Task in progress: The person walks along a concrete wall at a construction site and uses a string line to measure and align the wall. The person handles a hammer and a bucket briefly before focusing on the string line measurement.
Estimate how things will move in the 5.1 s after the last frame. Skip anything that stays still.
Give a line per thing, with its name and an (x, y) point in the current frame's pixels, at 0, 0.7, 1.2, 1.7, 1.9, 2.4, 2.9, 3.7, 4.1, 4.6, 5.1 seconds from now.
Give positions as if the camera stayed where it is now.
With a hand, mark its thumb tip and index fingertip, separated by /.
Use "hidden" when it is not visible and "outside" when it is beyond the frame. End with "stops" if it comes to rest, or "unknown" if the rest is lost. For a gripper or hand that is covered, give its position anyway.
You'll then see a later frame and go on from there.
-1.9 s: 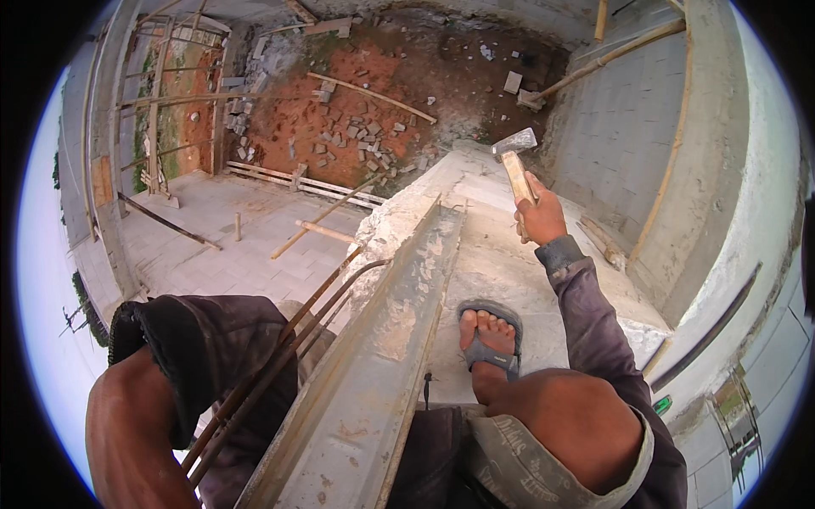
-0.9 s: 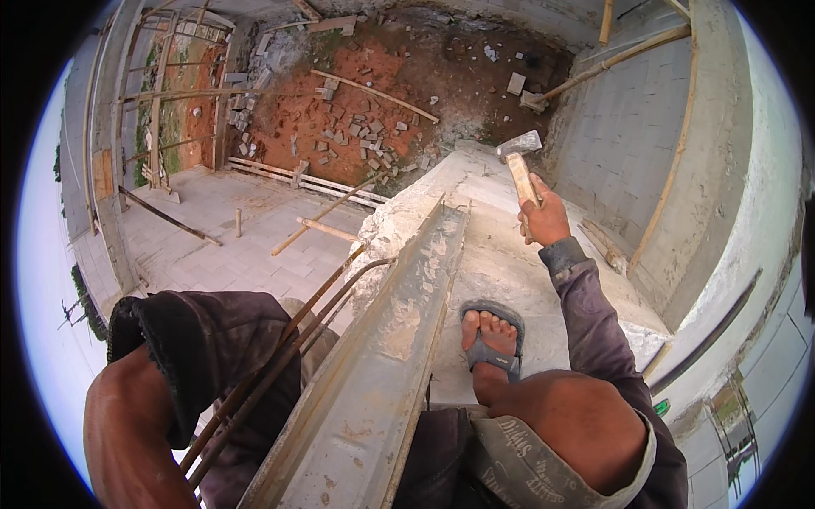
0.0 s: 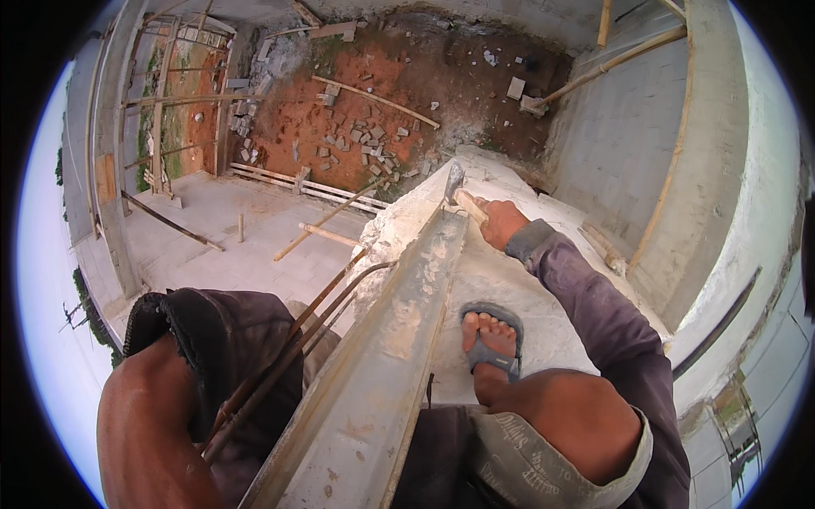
hammer with wooden handle: (467, 201) (585, 275) (555, 432) (565, 419) (573, 403) hidden hidden (571, 403) (555, 424) (561, 450) hidden
left hand: outside (263, 122)/(274, 122) (306, 181)/(314, 177) (433, 265)/(436, 257) (430, 441)/(421, 431) unknown
right hand: (488, 214)/(482, 184) (558, 302)/(569, 289) (531, 447)/(557, 438) (555, 426)/(559, 425) (558, 408)/(561, 408) (563, 392)/(570, 389) (560, 402)/(570, 399) (557, 409)/(562, 408) (531, 434)/(545, 431) (529, 456)/(535, 454) (587, 461)/(598, 464)

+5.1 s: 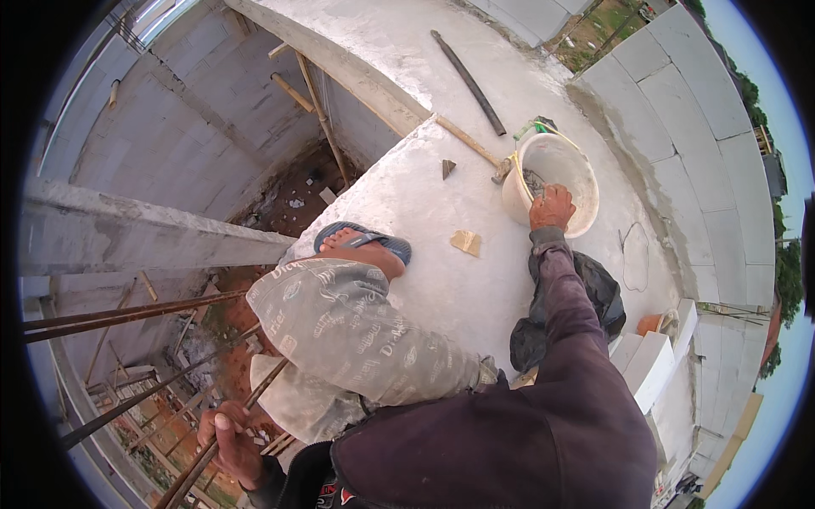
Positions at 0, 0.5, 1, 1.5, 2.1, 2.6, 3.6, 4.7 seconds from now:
small flat tan wood piece: (466, 242) (467, 206) hidden (499, 49) (730, 162) hidden hidden hidden
left hand: (217, 416)/(229, 431) (213, 404)/(231, 420) (205, 400)/(225, 417) (305, 382)/(302, 384) (579, 176)/(530, 161) unknown
right hand: (539, 197)/(546, 185) (462, 206)/(467, 193) unknown

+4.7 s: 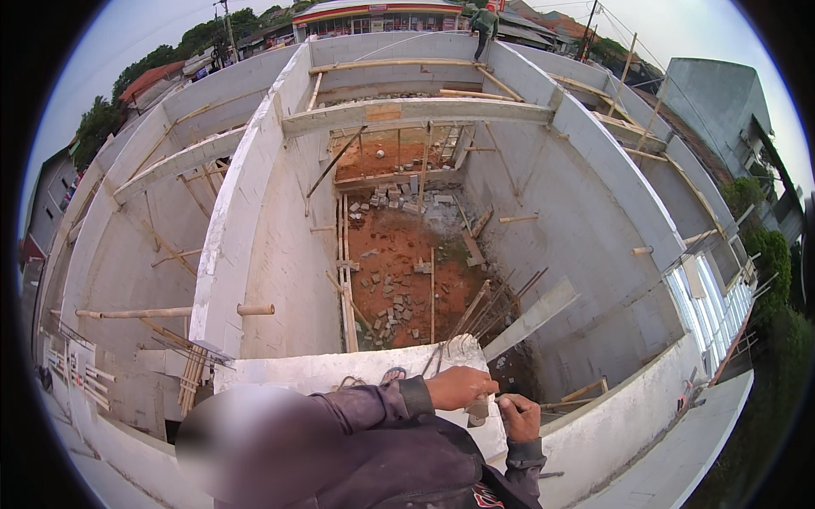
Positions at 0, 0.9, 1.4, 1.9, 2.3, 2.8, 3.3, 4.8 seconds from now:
small flat tan wood piece: (480, 406) (460, 483) hidden hidden hidden hidden hidden hidden
left hand: (484, 389)/(491, 383) (359, 440)/(360, 442) (363, 466)/(366, 464) (400, 408)/(402, 405) (353, 406)/(351, 402) (376, 460)/(375, 460) (357, 482)/(357, 481) outside
right hand: (500, 403)/(495, 403) (464, 488)/(462, 489) (452, 478)/(451, 477) (487, 429)/(486, 429) (461, 384)/(462, 383) (504, 386)/(502, 387) (437, 364)/(432, 364) (326, 462)/(328, 459)

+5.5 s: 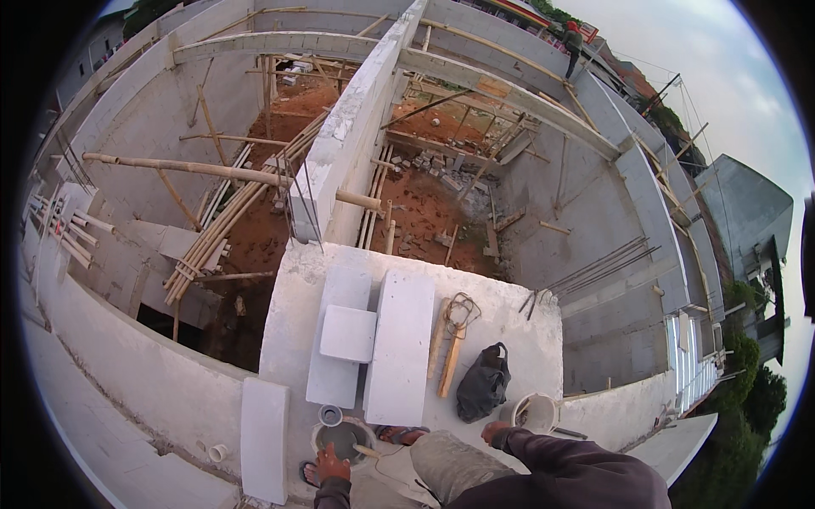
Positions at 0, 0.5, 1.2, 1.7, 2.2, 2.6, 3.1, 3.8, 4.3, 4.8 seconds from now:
spool of white string line: (330, 415) (311, 451) outside outside outside (214, 496) (208, 507) outside hidden hidden
left hand: (347, 462)/(329, 444) (345, 415)/(330, 399) outside (217, 505)/(223, 503) outside (206, 477)/(212, 475) (194, 487)/(208, 482) outside/(184, 506) unknown
right hand: (489, 439)/(488, 438) (499, 494)/(499, 493) (222, 433)/(224, 437) unknown

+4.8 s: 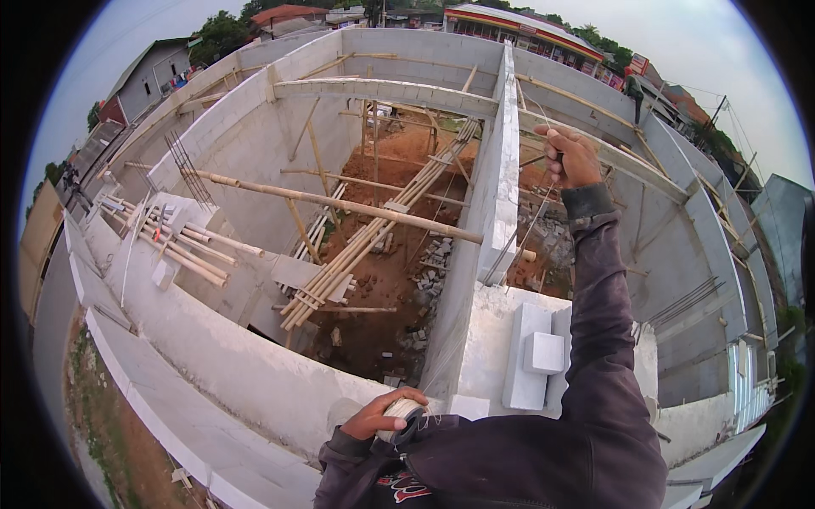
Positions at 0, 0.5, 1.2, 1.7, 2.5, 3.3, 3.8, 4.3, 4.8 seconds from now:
spool of white string line: (402, 419) (340, 383) (350, 363) (354, 354) (357, 353) (348, 356) (355, 344) (342, 334) (354, 344)
left hand: (404, 425)/(424, 403) (341, 393)/(378, 375) (344, 378)/(387, 354) (349, 373)/(392, 344) (353, 369)/(400, 343) (330, 384)/(391, 347) (351, 358)/(394, 330) (334, 357)/(384, 320) (358, 358)/(381, 333)
right hand: (551, 133)/(537, 131) (509, 109)/(502, 109) outside (525, 24)/(520, 26) (550, 80)/(544, 82) (489, 35)/(482, 29) (500, 132)/(495, 131) (458, 5)/outside (464, 228)/(478, 210)

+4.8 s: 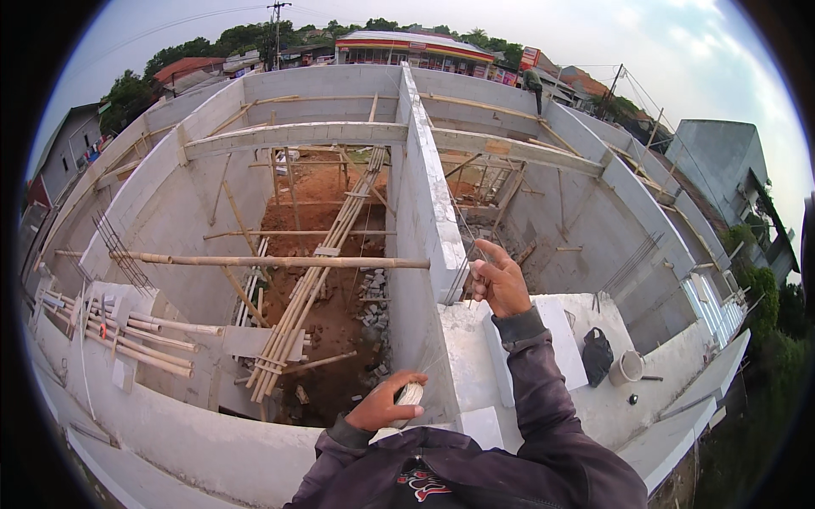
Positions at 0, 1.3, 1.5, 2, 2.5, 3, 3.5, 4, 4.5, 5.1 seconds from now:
spool of white string line: (407, 401) (379, 432) (375, 436) (379, 439) (369, 449) (367, 444) (350, 453) (356, 445) (352, 447) hidden
left hand: (421, 412)/(426, 381) (391, 427)/(382, 415) (389, 430)/(379, 418) (392, 433)/(382, 422) (380, 441)/(371, 431) (381, 439)/(373, 426) (368, 454)/(359, 434) (371, 443)/(361, 427) (367, 442)/(356, 430) (310, 461)/(308, 455)
right hand: (478, 264)/(478, 244) (431, 346)/(425, 346) (423, 347)/(418, 346) (425, 350)/(419, 349) (417, 360)/(410, 362) (422, 372)/(414, 373) (422, 376)/(414, 378) (420, 374)/(412, 376) (418, 370)/(409, 372) (391, 398)/(383, 399)

